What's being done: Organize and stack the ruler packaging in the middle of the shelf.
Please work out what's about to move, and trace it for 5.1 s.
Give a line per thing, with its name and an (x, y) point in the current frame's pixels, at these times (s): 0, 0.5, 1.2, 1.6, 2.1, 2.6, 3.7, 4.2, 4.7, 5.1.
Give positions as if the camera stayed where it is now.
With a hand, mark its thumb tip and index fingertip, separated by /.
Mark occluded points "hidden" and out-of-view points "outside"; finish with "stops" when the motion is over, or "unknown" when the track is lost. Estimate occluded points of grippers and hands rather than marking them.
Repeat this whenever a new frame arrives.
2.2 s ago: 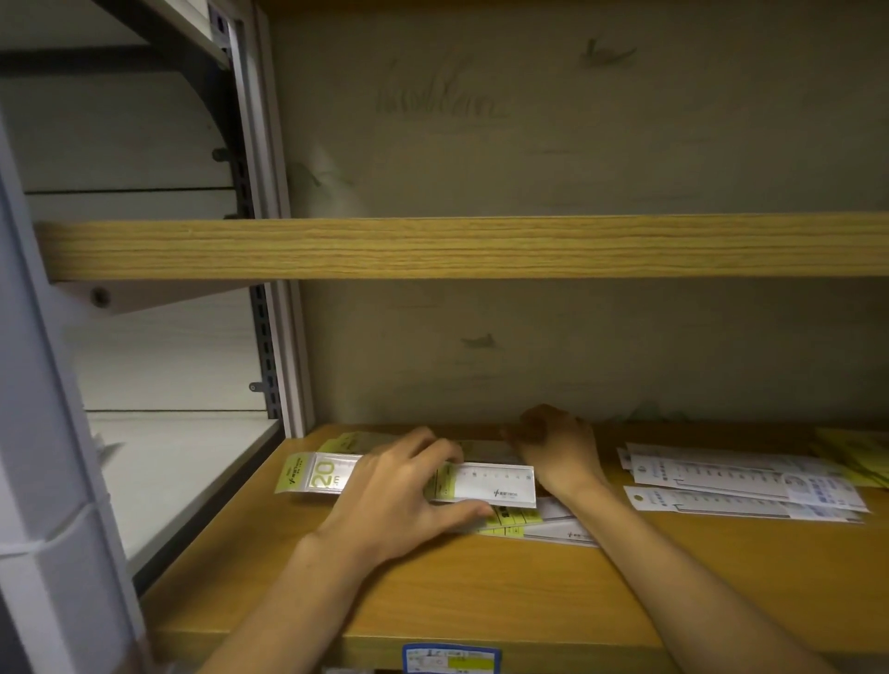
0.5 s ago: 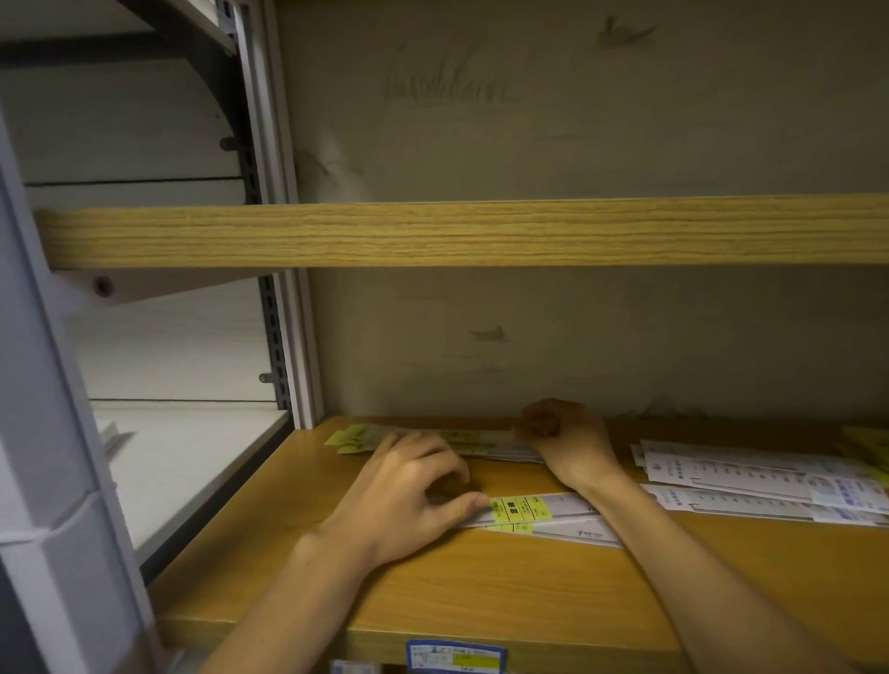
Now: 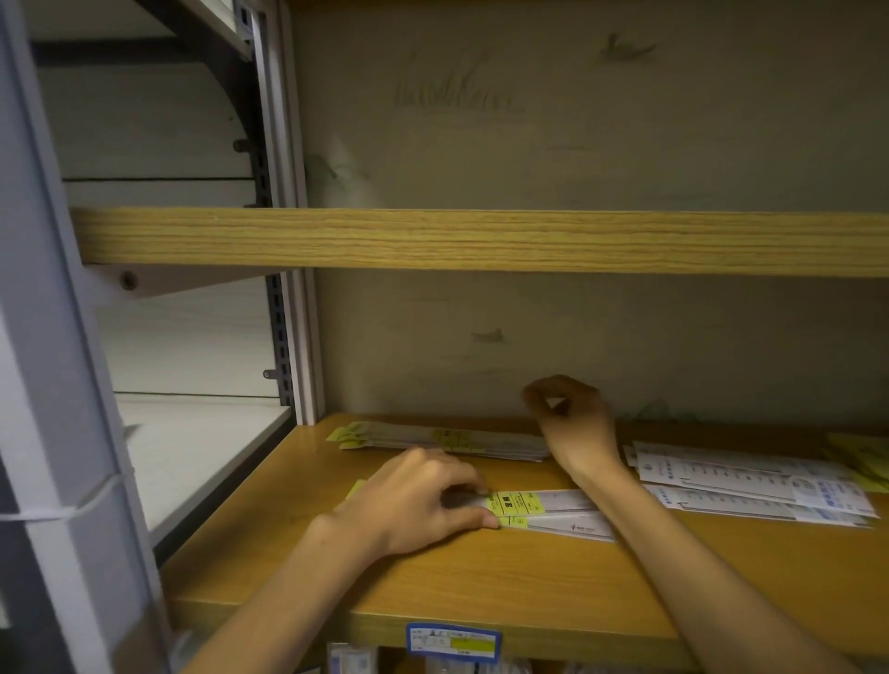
packaged ruler with yellow-green label: (475, 502) (471, 529) (484, 452) (499, 446) (507, 429) (498, 407) (451, 429) (452, 441) stops
packaged ruler with yellow-green label: (500, 523) (500, 523) (500, 523) (469, 527) (476, 527) (462, 500) (423, 465) (424, 461) (429, 457) (445, 425)
left hand: (501, 515)/(495, 486) (467, 514)/(479, 488) (467, 452)/(467, 444) (506, 532)/(503, 483) (502, 517)/(513, 489) (466, 503)/(485, 484) (424, 480)/(443, 463) (424, 473)/(443, 458) (424, 472)/(444, 454) (433, 446)/(453, 426)
right hand: (525, 387)/(522, 392) (578, 401)/(579, 397) (576, 427)/(575, 418) (587, 422)/(591, 414) (595, 414)/(596, 406) (575, 400)/(579, 402) (525, 407)/(541, 411) (524, 415)/(539, 420) (546, 407)/(551, 418) (532, 415)/(528, 419)

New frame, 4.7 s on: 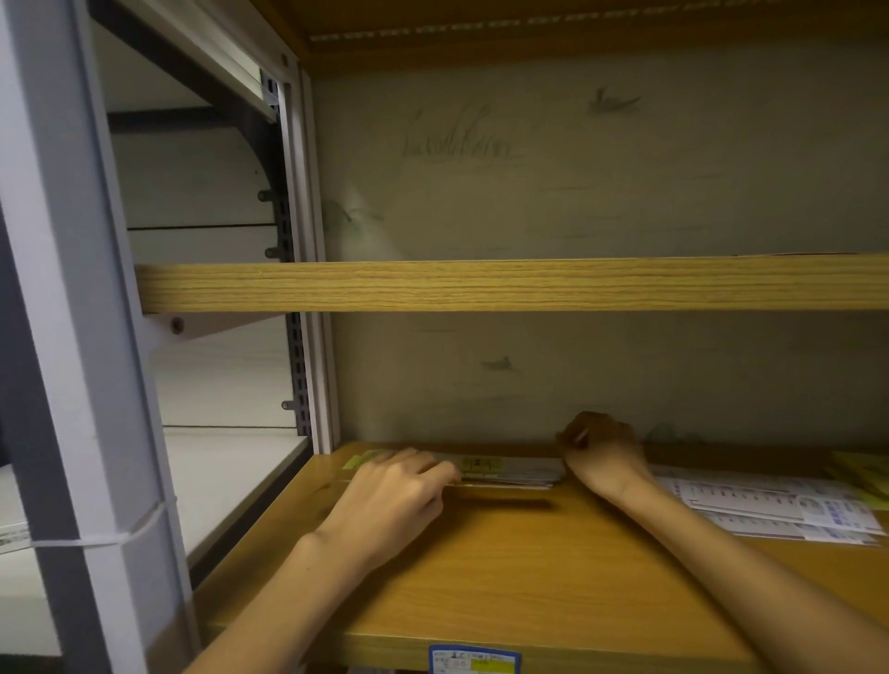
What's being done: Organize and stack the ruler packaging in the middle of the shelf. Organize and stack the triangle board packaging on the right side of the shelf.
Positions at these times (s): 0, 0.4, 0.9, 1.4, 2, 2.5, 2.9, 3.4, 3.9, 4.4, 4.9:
packaged ruler with yellow-green label: (444, 482) (458, 450) (466, 444) (455, 451) (459, 456) (451, 464) stops
left hand: (439, 497)/(458, 479) (447, 472)/(466, 452) (447, 497)/(457, 488) (433, 494)/(444, 485) (434, 495)/(444, 487) (432, 497)/(441, 488) (455, 496)/(460, 479) (544, 473)/(548, 456) (708, 506)/(709, 470) (797, 511)/(716, 420) outside/(842, 424)
right hand: (554, 432)/(559, 443) (541, 440)/(538, 444) (554, 433)/(560, 444) (532, 427)/(544, 437) (543, 431)/(550, 435) (537, 434)/(551, 436) (548, 433)/(552, 436) (638, 431)/(640, 432) (757, 476)/(749, 446) (818, 484)/(831, 415) outside

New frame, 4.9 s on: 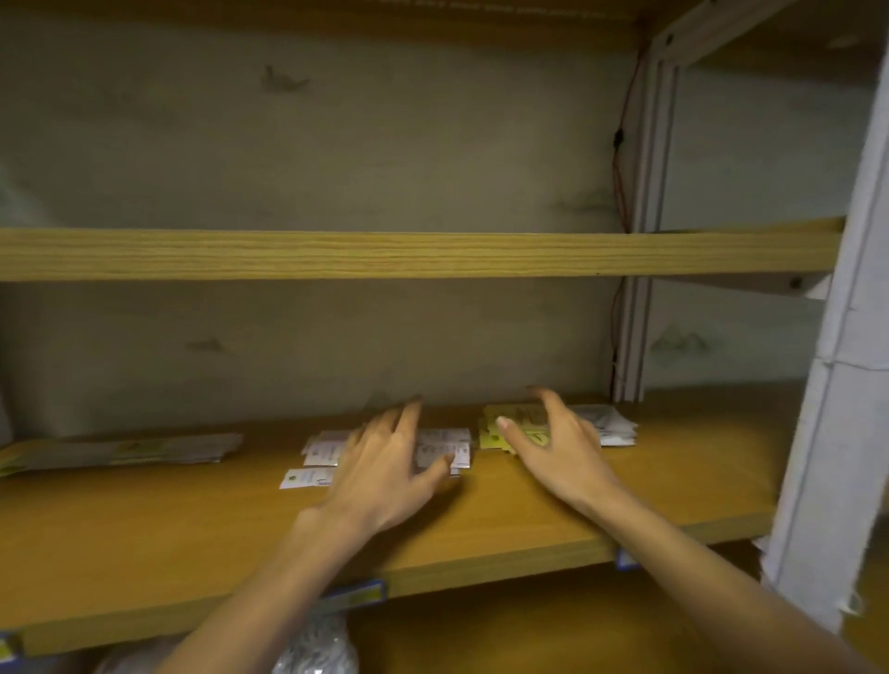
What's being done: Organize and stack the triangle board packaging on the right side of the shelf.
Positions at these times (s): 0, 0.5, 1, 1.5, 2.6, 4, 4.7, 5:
yellow and white triangle set packet: (558, 424) (558, 424) (558, 424) (551, 423) (560, 414) (596, 386) (609, 407) (598, 462)
yellow and white triangle set packet: hidden hidden hidden hidden hidden (566, 423) (512, 387) (512, 392)
left hand: (453, 443)/(422, 380) (550, 434)/(523, 388) (580, 436)/(567, 415) (545, 449)/(557, 429) (538, 434)/(553, 414) (541, 454)/(548, 436) (504, 405)/(494, 397) (504, 408)/(497, 398)
right hand: (499, 416)/(524, 383) (629, 390)/(625, 386) (638, 396)/(635, 394) (645, 399)/(640, 396) (626, 394)/(627, 386) (663, 389)/(664, 379) (686, 400)/(683, 390) (661, 430)/(654, 419)

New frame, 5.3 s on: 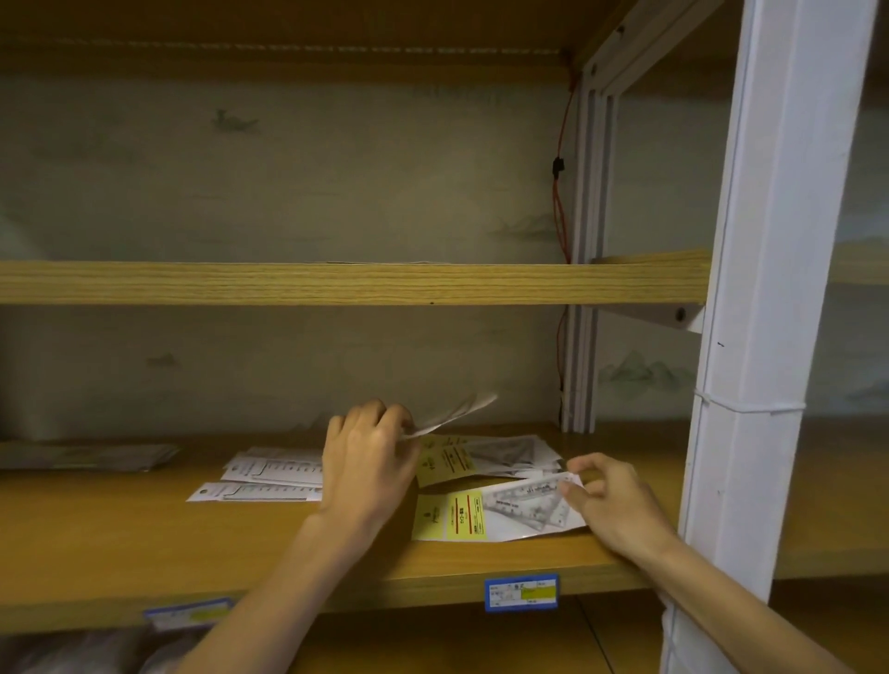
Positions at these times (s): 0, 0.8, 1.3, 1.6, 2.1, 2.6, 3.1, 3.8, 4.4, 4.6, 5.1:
yellow and white triangle set packet: (424, 427) (456, 429) (492, 436) (500, 475) (501, 513) (505, 521) stops
yellow and white triangle set packet: (486, 456) (486, 456) (486, 456) (486, 456) (486, 456) (486, 456) (487, 450) (479, 420) (504, 400) (505, 400) (511, 407)
left hand: (410, 443)/(406, 430) (429, 458)/(431, 439) (455, 438)/(425, 428) (414, 409)/(405, 413) (438, 427)/(430, 425) (500, 459)/(484, 431) (485, 461)/(488, 434) (465, 420)/(469, 418) (461, 441)/(456, 428) (490, 464)/(484, 427) (484, 462)/(488, 440)
right hand: (558, 478)/(562, 459) (530, 398)/(537, 409) (536, 427)/(551, 426) (551, 455)/(550, 447) (547, 474)/(552, 463) (554, 442)/(557, 430) (555, 437)/(552, 426) (527, 410)/(533, 412) (558, 401)/(564, 402) (560, 400)/(564, 400) (565, 405)/(568, 408)

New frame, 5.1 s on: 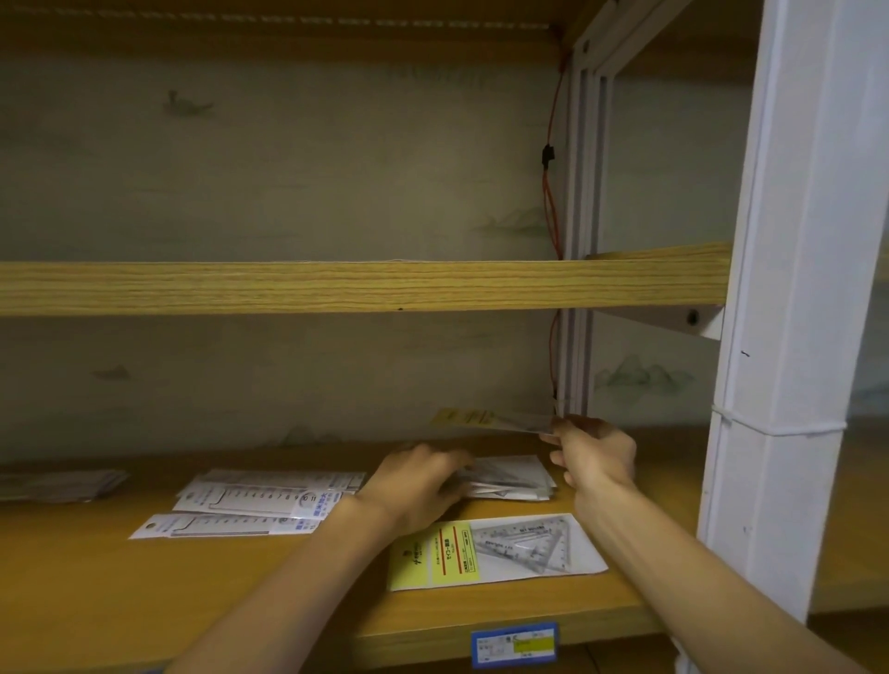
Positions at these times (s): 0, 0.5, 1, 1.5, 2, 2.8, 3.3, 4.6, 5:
yellow and white triangle set packet: (500, 422) (511, 423) (508, 455) (490, 528) (490, 550) (490, 550) hidden hidden hidden
yellow and white triangle set packet: (472, 474) (450, 460) (342, 434) (370, 443) (391, 450) (486, 482) (487, 535) stops
left hand: (471, 483)/(476, 456) (418, 468)/(429, 459) (332, 460)/(341, 435) (359, 463)/(365, 441) (373, 472)/(379, 451) (384, 485)/(417, 446) (377, 483)/(402, 447) (470, 474)/(480, 462) (467, 491)/(483, 456)
right hand: (560, 417)/(564, 420) (570, 422)/(573, 422) (566, 448)/(573, 439) (536, 497)/(555, 462) (535, 508)/(555, 471) (554, 459)/(563, 442) (541, 502)/(548, 466) (539, 445)/(538, 433) (551, 456)/(545, 442)

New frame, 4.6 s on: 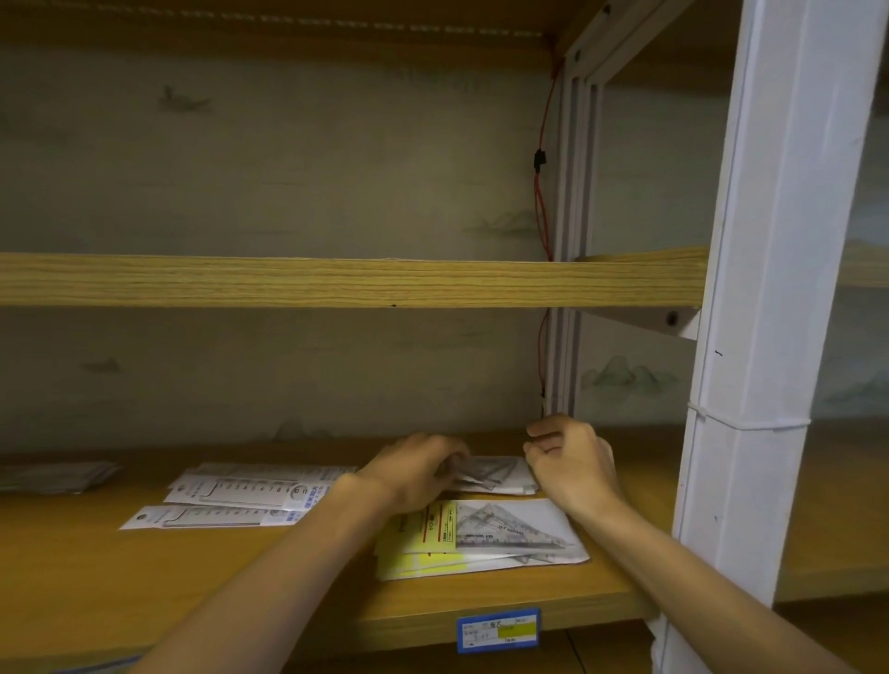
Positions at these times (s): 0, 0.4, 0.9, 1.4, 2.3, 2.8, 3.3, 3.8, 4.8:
yellow and white triangle set packet: (465, 472) (465, 472) (464, 473) (453, 463) (496, 419) (502, 410) (505, 410) (501, 412) (469, 519)
yellow and white triangle set packet: hidden hidden hidden hidden (458, 476) (458, 476) (462, 473) (438, 442) (398, 409)
left hand: (459, 468)/(469, 457) (456, 485)/(472, 452) (458, 462)/(468, 464) (440, 450)/(453, 438) (370, 471)/(381, 453) (439, 469)/(428, 452) (467, 480)/(456, 465) (425, 431)/(434, 413) (374, 421)/(376, 413)
right hand: (526, 441)/(525, 429) (537, 451)/(532, 437) (541, 462)/(536, 445) (538, 440)/(539, 436) (549, 424)/(565, 427) (561, 418)/(577, 420) (561, 417)/(575, 418) (567, 427)/(569, 419) (522, 485)/(531, 456)

